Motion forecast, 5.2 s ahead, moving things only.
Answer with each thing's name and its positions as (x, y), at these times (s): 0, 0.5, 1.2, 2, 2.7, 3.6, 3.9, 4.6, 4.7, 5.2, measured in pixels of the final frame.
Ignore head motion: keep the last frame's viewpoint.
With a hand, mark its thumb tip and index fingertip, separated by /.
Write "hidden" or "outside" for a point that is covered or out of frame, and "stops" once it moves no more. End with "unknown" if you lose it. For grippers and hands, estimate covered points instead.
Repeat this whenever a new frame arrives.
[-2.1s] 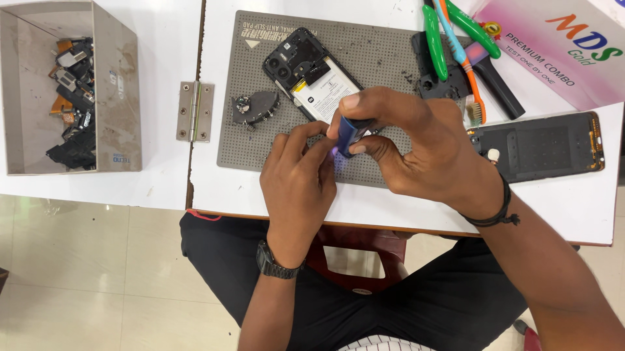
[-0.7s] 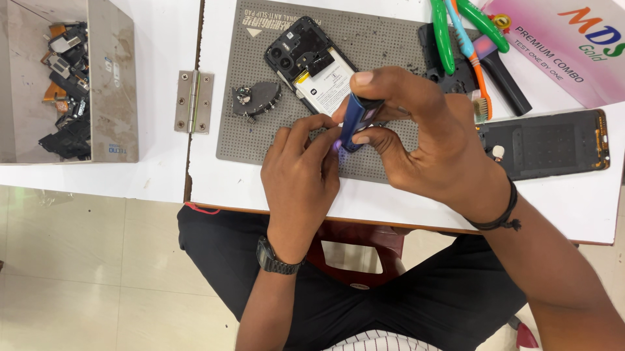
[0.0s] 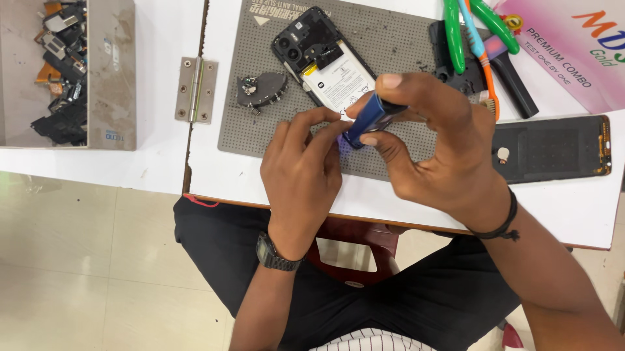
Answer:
blue electric screwdriver: (371, 116) (372, 111) (381, 101) (378, 107) (385, 93) (389, 92) stops
dark magnet piece covered with tiny screws: (262, 90) (262, 90) (262, 90) (262, 90) (262, 90) (237, 73) (229, 67) (231, 82) (230, 81) (236, 80)
left hand: (327, 146)/(344, 122) (270, 122)/(266, 111) (261, 139)/(256, 131) (273, 135)/(264, 138) (283, 106)/(271, 79) (233, 78)/(242, 36) (248, 84)/(239, 30) (253, 72)/(257, 58) (250, 65)/(255, 59) (279, 61)/(279, 54)
right hand: (360, 135)/(388, 86) (358, 136)/(378, 71) (364, 129)/(406, 59) (354, 137)/(386, 65) (366, 127)/(388, 53) (371, 124)/(392, 52) (369, 129)/(391, 53) (372, 125)/(391, 59) (373, 128)/(390, 63) (371, 129)/(394, 57)

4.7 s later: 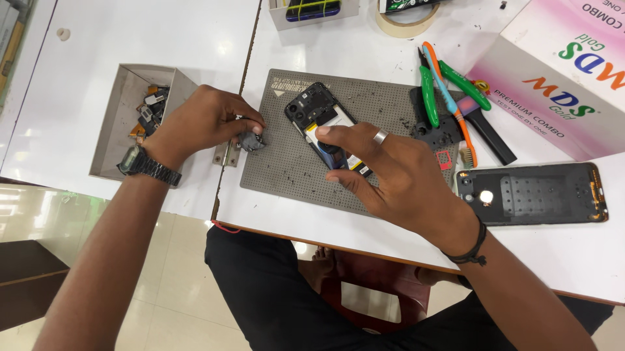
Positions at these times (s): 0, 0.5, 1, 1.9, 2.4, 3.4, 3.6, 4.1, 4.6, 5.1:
blue electric screwdriver: (332, 154) (335, 152) (334, 152) (333, 153) (320, 153) (316, 153) (315, 156) (316, 157) (315, 159) (324, 156)
left hand: (257, 129)/(263, 124) (278, 125)/(280, 120) (282, 171)/(268, 158) (274, 169)/(269, 164) (283, 158)/(274, 155) (265, 159)/(260, 156) (270, 169)/(269, 164) (271, 166)/(270, 163) (278, 154)/(280, 148) (289, 156)/(286, 156)
right hand: (328, 177)/(325, 132) (328, 178)/(329, 128) (327, 178)/(329, 126) (326, 178)/(329, 125) (316, 178)/(313, 122) (315, 180)/(307, 121) (314, 182)/(305, 127) (312, 182)/(305, 131) (312, 183)/(305, 131) (320, 184)/(321, 128)

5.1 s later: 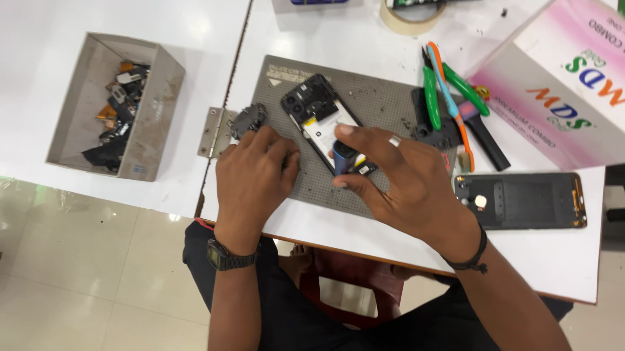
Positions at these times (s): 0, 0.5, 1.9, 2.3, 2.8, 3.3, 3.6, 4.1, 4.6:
blue electric screwdriver: (343, 157) (375, 156) (387, 118) (383, 118) (376, 124) (382, 124) (375, 128) stops
left hand: (293, 153)/(290, 153) (301, 153)/(301, 153) (356, 168)/(359, 158) (360, 170)/(359, 159) (346, 170)/(349, 153) (333, 179)/(333, 167) (328, 181)/(337, 172) (341, 185)/(337, 174) (342, 185)/(337, 173)
right hand: (334, 186)/(344, 128) (358, 182)/(414, 114) (363, 146)/(407, 92) (359, 146)/(399, 89) (371, 144)/(391, 92) (372, 137)/(403, 92) (365, 142)/(388, 100) (364, 143)/(386, 96) (368, 139)/(390, 105)

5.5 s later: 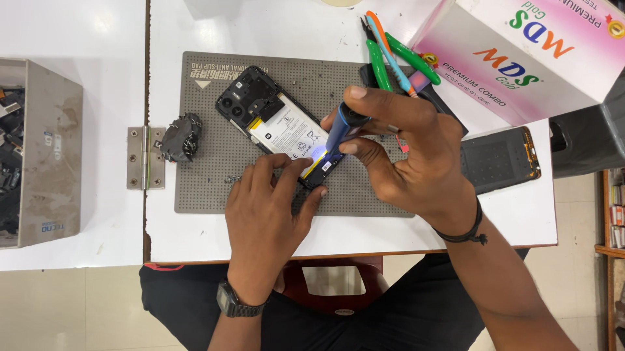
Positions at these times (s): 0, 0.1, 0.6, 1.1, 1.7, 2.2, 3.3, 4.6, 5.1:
blue electric screwdriver: (344, 125) (342, 124) (356, 125) (349, 120) (362, 121) (343, 122) (366, 103) (362, 105) (354, 110)
right hand: (338, 134)/(355, 89) (337, 139)/(353, 91) (318, 150)/(373, 95) (332, 144)/(361, 93) (335, 134)/(388, 96) (328, 146)/(353, 96) (346, 128)/(390, 68) (346, 131)/(381, 77) (348, 140)/(370, 85)

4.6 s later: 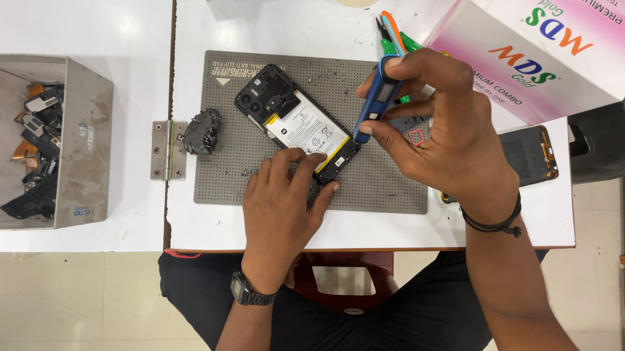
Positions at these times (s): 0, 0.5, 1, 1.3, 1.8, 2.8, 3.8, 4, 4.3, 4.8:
blue electric screwdriver: (378, 98) (370, 102) (377, 112) (380, 110) (384, 111) (382, 106) (378, 110) (378, 110) (378, 111) (383, 112)
right hand: (362, 124)/(398, 68) (363, 132)/(387, 76) (369, 128)/(399, 82) (372, 127)/(409, 81) (380, 132)/(417, 81) (378, 127)/(415, 78) (372, 132)/(407, 85) (372, 131)/(408, 85) (371, 132)/(405, 85) (367, 124)/(405, 86)

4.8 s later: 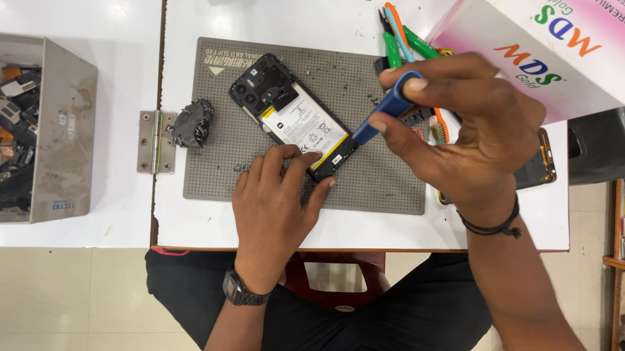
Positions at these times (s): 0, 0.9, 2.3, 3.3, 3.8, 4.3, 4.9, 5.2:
blue electric screwdriver: (388, 108) (398, 109) (377, 112) (372, 99) (371, 100) (368, 101) (387, 104) (389, 96)
left hand: (331, 182)/(314, 156) (330, 183)/(313, 157) (333, 181)/(317, 157) (344, 160)/(317, 131) (341, 161)/(311, 139) (344, 165)/(321, 122) (346, 168)/(326, 121) (343, 170)/(322, 127)
right hand: (369, 121)/(414, 82) (429, 120)/(409, 86) (417, 110)/(390, 94) (352, 123)/(381, 93) (362, 116)/(393, 100) (352, 131)/(392, 88) (381, 133)/(400, 101) (377, 112)/(406, 68)

